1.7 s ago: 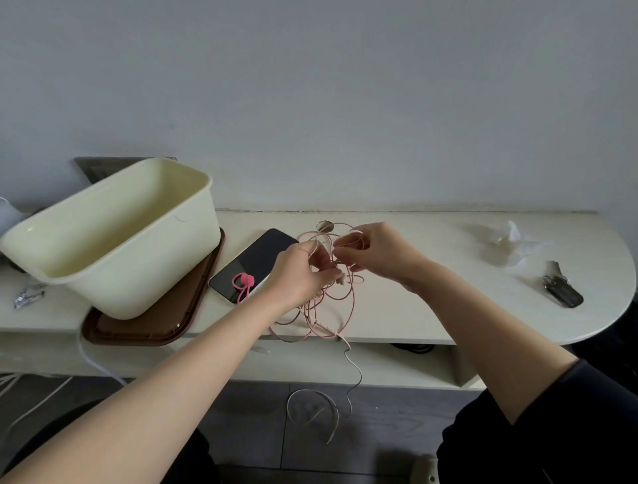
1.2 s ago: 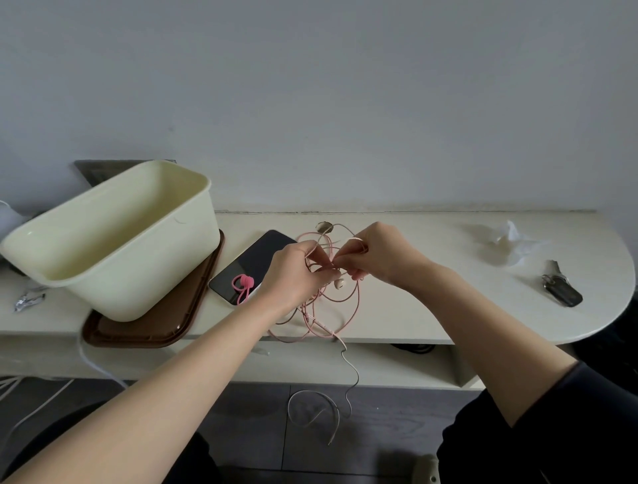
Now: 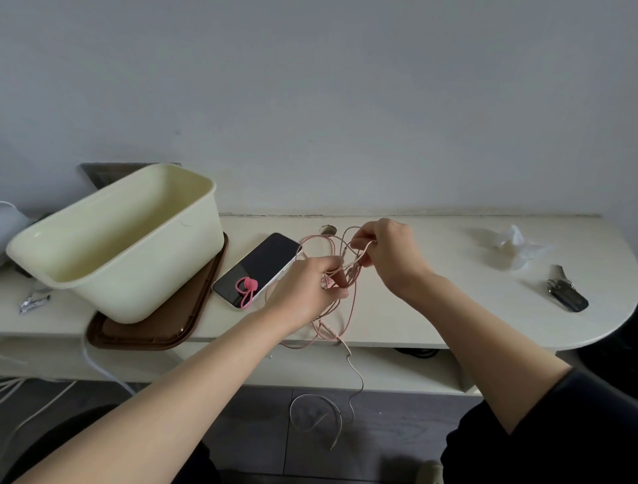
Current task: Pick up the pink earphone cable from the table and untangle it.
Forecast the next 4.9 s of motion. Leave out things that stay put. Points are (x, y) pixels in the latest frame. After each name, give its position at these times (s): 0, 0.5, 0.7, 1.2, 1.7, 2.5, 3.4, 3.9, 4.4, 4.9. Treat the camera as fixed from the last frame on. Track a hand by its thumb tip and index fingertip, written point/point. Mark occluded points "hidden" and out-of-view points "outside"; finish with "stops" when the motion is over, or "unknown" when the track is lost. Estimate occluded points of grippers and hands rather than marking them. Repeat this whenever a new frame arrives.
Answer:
pale pink earphone cable: (342, 275) (339, 269) (340, 270) (331, 265) (336, 269) (335, 260) (334, 275) (336, 285) (361, 278) (357, 273)
darker pink earphone cable: (332, 297) (331, 299) (329, 300) (324, 293) (329, 288) (341, 279) (349, 304) stops
left hand: (347, 289)/(344, 285) (350, 272)/(341, 270) (349, 274)/(338, 272) (337, 259)/(330, 255) (340, 273)/(335, 263) (322, 235)/(325, 242) (337, 246)/(337, 255) (348, 252)/(353, 258) (356, 283)/(358, 295) (348, 279)/(362, 284)
right hand: (369, 241)/(353, 247) (358, 241)/(349, 248) (355, 243)/(347, 249) (345, 248)/(339, 252) (355, 246)/(345, 251) (389, 209)/(370, 213) (398, 237)/(393, 250) (347, 264)/(334, 242) (416, 205)/(399, 211) (408, 258)/(409, 226)

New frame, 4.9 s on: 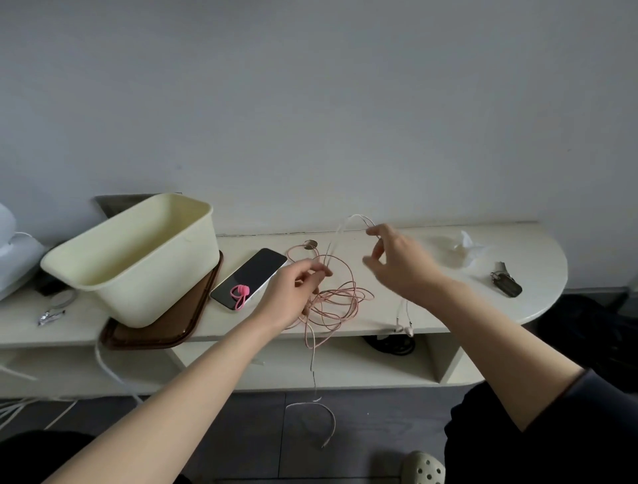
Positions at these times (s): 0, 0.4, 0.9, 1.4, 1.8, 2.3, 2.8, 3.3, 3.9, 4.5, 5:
pale pink earphone cable: (327, 267) (331, 269) (336, 273) (325, 272) (324, 291) (332, 276) (311, 297) (319, 295) (338, 285) (332, 275) (325, 302)
left hand: (320, 272)/(331, 275) (331, 257)/(325, 263) (303, 295)/(308, 312) (315, 266)/(321, 276) (329, 275)/(333, 285) (290, 313)/(293, 327) (319, 278)/(324, 280) (313, 281)/(324, 292) (298, 286)/(305, 297) (313, 277)/(316, 296) (295, 275)/(302, 294)
right hand: (365, 253)/(366, 229) (329, 258)/(330, 271) (382, 228)/(377, 239) (361, 262)/(345, 243) (325, 280)/(327, 285) (391, 227)/(384, 234) (326, 281)/(314, 245) (325, 273)/(334, 283) (368, 249)/(371, 237) (361, 242)/(365, 259) (332, 286)/(342, 303)

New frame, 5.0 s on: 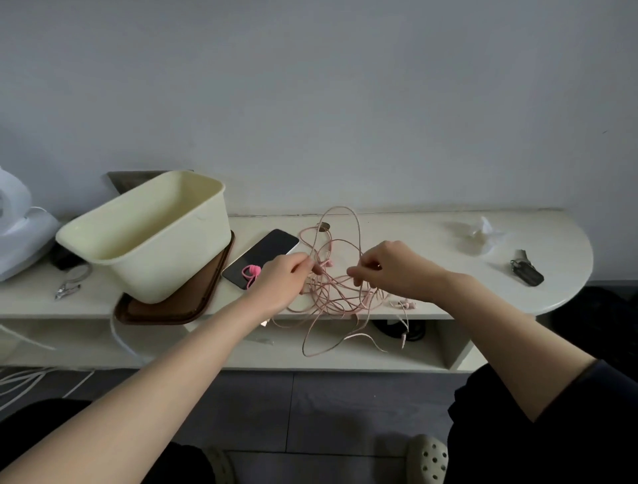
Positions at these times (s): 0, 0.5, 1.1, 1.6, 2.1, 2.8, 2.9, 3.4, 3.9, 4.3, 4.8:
pale pink earphone cable: (339, 284) (320, 313) (321, 322) (337, 300) (322, 326) (349, 293) (348, 303) (331, 284) (318, 308) (325, 282) (311, 318)
left hand: (309, 256)/(316, 275) (284, 273)/(275, 273) (325, 272)/(318, 273) (326, 286)/(327, 317) (316, 293)/(320, 319) (302, 306)/(304, 330) (308, 298)/(311, 320) (304, 288)/(300, 318) (314, 286)/(314, 311) (301, 285)/(303, 310) (310, 289)/(310, 313)
right hand: (347, 268)/(357, 286) (322, 252)/(326, 281) (318, 264)/(317, 291) (375, 247)/(367, 272) (387, 276)/(410, 294) (427, 260)/(405, 267) (403, 273)/(391, 269) (374, 249)/(358, 259) (328, 316)/(320, 286) (365, 251)/(354, 267) (313, 305)/(307, 305)

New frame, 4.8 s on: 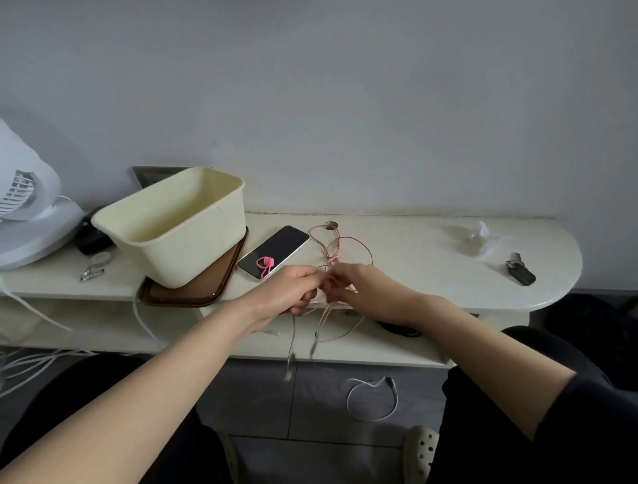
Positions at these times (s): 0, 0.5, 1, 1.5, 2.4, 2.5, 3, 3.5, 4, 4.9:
pale pink earphone cable: (325, 299) (338, 275) (317, 274) (305, 279) (325, 274) (326, 269) (317, 262) (322, 281) (323, 284) (315, 283)
left hand: (325, 274)/(326, 294) (314, 286)/(319, 305) (299, 229)/(316, 227) (304, 236)/(319, 242) (321, 238)/(343, 237) (318, 231)/(339, 228) (319, 219)/(335, 213) (329, 264)/(336, 280) (323, 241)/(348, 249) (330, 265)/(342, 269)
right hand: (327, 289)/(321, 289) (372, 247)/(363, 257) (332, 281)/(335, 288) (317, 291)/(317, 301) (339, 255)/(337, 276) (338, 259)/(329, 276) (327, 274)/(328, 291) (327, 261)/(335, 275) (337, 254)/(337, 271) (323, 288)/(321, 299)

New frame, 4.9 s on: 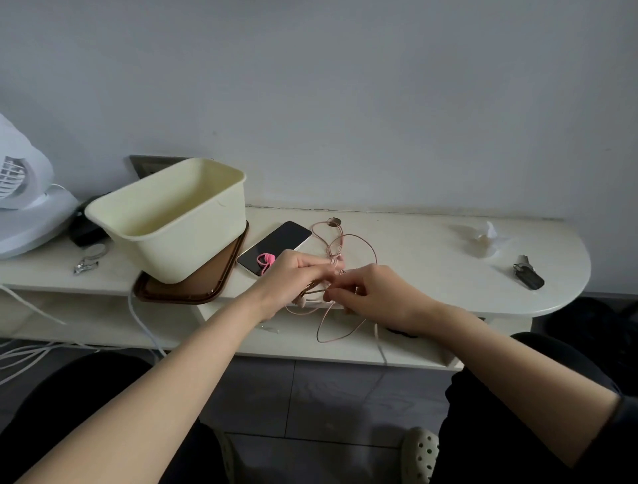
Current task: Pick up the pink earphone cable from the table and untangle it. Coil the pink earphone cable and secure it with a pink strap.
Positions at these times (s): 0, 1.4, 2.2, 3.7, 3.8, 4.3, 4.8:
pale pink earphone cable: (319, 284) (310, 276) (325, 270) (319, 314) (323, 313) (331, 293) (317, 291)
left hand: (336, 265)/(347, 270) (328, 250)/(342, 262) (314, 229)/(341, 231) (331, 294)/(336, 306) (337, 288)/(340, 304) (337, 310)/(329, 304) (328, 307)/(327, 321)
right hand: (328, 289)/(325, 301) (324, 283)/(320, 296) (336, 271)/(336, 286) (331, 295)/(340, 301) (332, 284)/(341, 293) (336, 275)/(338, 279) (327, 276)/(330, 282)

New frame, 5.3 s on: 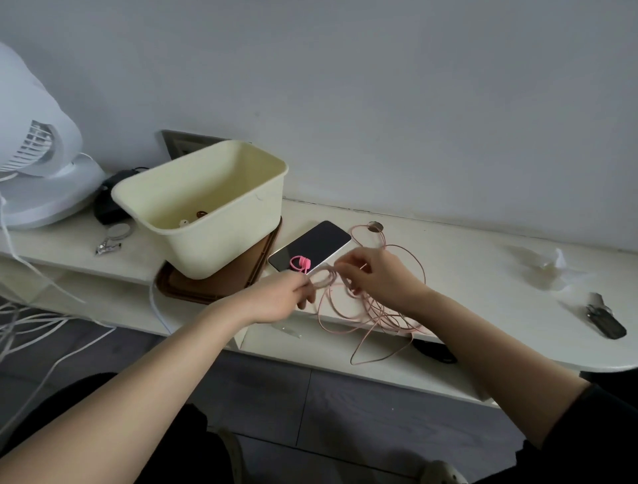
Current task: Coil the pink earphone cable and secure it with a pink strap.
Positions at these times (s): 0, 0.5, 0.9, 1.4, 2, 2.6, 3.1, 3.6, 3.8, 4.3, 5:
pale pink earphone cable: (319, 277) (284, 235) (300, 237) (309, 248) (302, 245) stops
bright pink strap: (300, 263) (297, 265) (308, 261) (317, 264) (326, 262) (320, 257) (322, 257) (326, 260) (327, 259) (319, 273) (312, 271)
left hand: (315, 280)/(312, 303) (276, 240)/(284, 255) (300, 244)/(300, 257) (318, 260)/(307, 273) (313, 252)/(315, 262) (321, 249)/(311, 262) (326, 252)/(313, 265) (314, 250)/(308, 260) (312, 254)/(308, 268) (318, 257)/(308, 266) (311, 253)/(309, 264)
right hand: (335, 264)/(335, 272) (301, 258)/(309, 267) (305, 264)/(311, 257) (317, 272)/(319, 263) (338, 257)/(338, 251) (316, 261)/(316, 251) (321, 258)/(320, 252) (332, 248)/(329, 246) (340, 249)/(337, 246) (319, 262)/(320, 257) (328, 253)/(328, 251)

